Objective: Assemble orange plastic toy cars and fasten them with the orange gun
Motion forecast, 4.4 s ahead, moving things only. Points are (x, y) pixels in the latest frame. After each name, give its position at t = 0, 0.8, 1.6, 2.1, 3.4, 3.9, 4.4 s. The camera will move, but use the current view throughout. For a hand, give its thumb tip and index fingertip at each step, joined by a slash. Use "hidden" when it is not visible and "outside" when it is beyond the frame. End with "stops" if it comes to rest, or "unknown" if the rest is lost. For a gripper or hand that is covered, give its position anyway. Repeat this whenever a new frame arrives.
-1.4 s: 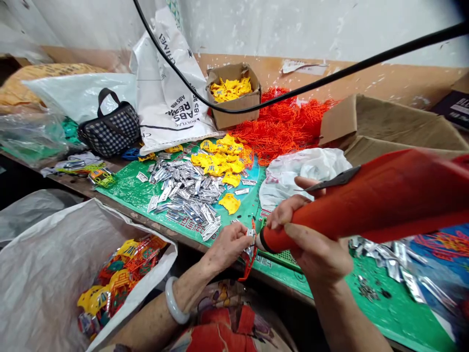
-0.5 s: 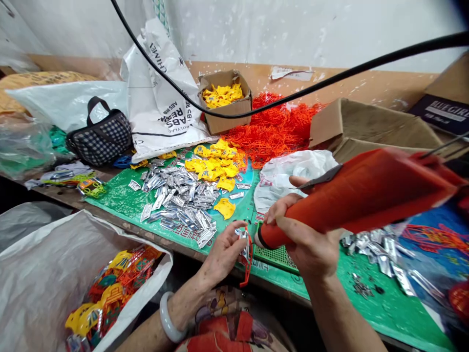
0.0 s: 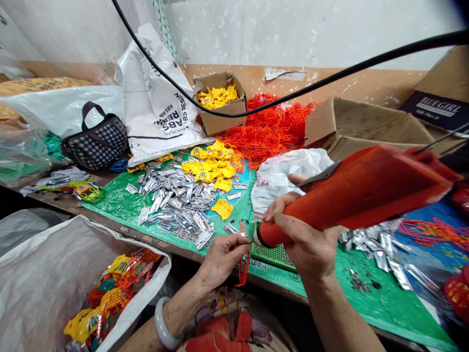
orange electric screwdriver gun: hidden (339, 193) hidden hidden hidden (343, 140) (358, 139)
orange toy car with teal and chrome parts: (244, 262) (245, 262) (247, 262) hidden (245, 256) (229, 252) (213, 259)
left hand: (251, 247)/(254, 252) (253, 248)/(254, 255) (249, 246)/(255, 237) unknown
right hand: (275, 213)/(284, 213) (277, 215)/(287, 200) (273, 222)/(281, 198) (267, 224)/(272, 221) (273, 228)/(279, 205) (271, 200)/(304, 174) (228, 211)/(224, 212)

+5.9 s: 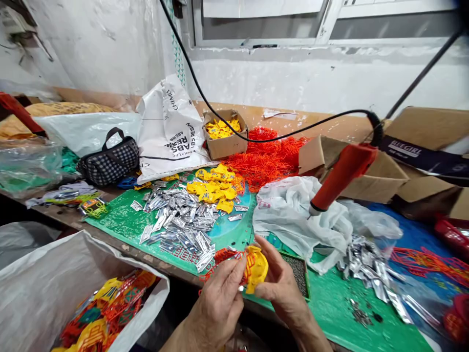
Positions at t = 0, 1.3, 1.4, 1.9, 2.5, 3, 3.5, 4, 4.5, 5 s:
orange electric screwdriver gun: (343, 174) (343, 174) (343, 174) (343, 174) (343, 174) (347, 170) (299, 205) (297, 208) (297, 210) (317, 203)
orange toy car with teal and chrome parts: (226, 264) (226, 265) (230, 262) (228, 303) (235, 323) (243, 318) (244, 312) stops
yellow plastic car hood: (256, 268) (259, 271) (261, 270) (240, 259) (244, 275) (247, 273) stops
left hand: (230, 286)/(249, 258) (239, 294)/(263, 270) (240, 294)/(265, 270) (237, 268)/(243, 270) (249, 275)/(247, 289) (252, 276)/(247, 288) (252, 274)/(248, 287) (252, 273)/(252, 281) stops
right hand: (253, 291)/(253, 238) (255, 306)/(257, 250) (253, 305)/(257, 249) (242, 269)/(234, 249) (260, 276)/(258, 249) (311, 186)/(311, 172) (269, 221)/(274, 216) (269, 225)/(273, 222) (269, 227)/(272, 225) (281, 224)/(289, 207)

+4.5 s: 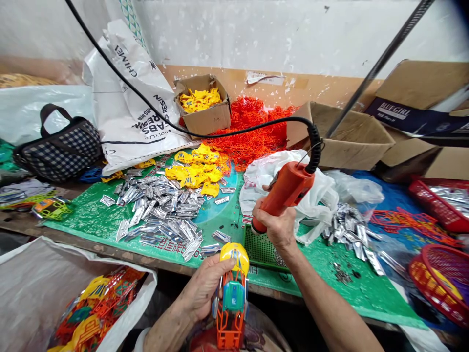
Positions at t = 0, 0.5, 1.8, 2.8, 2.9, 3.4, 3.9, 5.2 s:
orange electric screwdriver gun: (284, 194) (316, 189) (306, 206) (310, 209) (310, 209) (313, 212) (313, 223) (303, 199)
right hand: (255, 210)/(258, 208) (267, 208)/(276, 188) (248, 232)/(254, 229) (250, 235)/(255, 231) (250, 235)/(254, 232) (250, 237)/(255, 232) (248, 241)/(256, 228) (266, 211)/(270, 209)

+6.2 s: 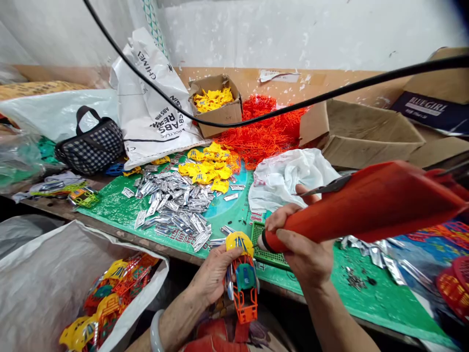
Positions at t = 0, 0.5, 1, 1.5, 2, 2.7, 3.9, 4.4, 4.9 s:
orange electric screwdriver gun: (359, 205) (333, 207) (326, 209) (335, 211) (315, 210) (309, 210) (324, 203) (323, 209) (324, 218)
orange toy car with teal and chrome parts: (244, 280) (244, 278) (244, 279) (244, 281) (236, 289) (236, 284) (241, 282) (241, 284) (239, 291)
left hand: (247, 248)/(247, 253) (247, 247)/(247, 250) (247, 247)/(244, 254) (247, 249)/(247, 253) (246, 255)/(245, 263) (238, 252)/(243, 259) (239, 246)/(243, 251) (241, 248)/(245, 255) (239, 251)/(243, 260)
right hand: (278, 228)/(298, 187) (265, 229)/(270, 224) (261, 231)/(268, 221) (266, 234)/(276, 216) (270, 225)/(276, 223) (267, 225)/(271, 226) (254, 230)/(265, 216) (251, 235)/(259, 219) (254, 241)/(271, 205)

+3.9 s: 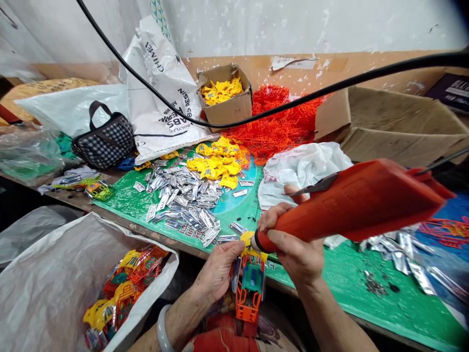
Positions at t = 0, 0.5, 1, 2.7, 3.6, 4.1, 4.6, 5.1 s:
orange electric screwdriver gun: (350, 203) (350, 210) (357, 224) (251, 169) (366, 190) (360, 190) (353, 191) (344, 192)
bunch of orange plastic car frames: hidden hidden hidden hidden (272, 132) (268, 143) (257, 170) (253, 163)
left hand: (249, 244)/(252, 249) (251, 246)/(255, 253) (249, 249)/(252, 258) (192, 239)/(196, 231) (253, 134)/(251, 127) (273, 123)/(271, 119) (262, 143)/(262, 140) (260, 135)/(259, 132)
right hand: (268, 230)/(279, 216) (264, 235)/(272, 218) (267, 241)/(286, 204) (225, 185)/(229, 186) (321, 196)/(332, 192) unknown

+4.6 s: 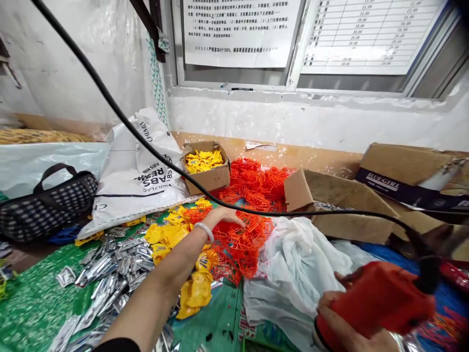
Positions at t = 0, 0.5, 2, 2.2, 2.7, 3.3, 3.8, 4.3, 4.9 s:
orange electric screwdriver gun: (351, 319) (344, 329) (394, 301) stops
bunch of orange plastic car frames: (238, 242) (234, 240) (229, 247) stops
left hand: (243, 213)/(243, 209) (241, 211)/(240, 206) outside outside outside outside outside outside outside

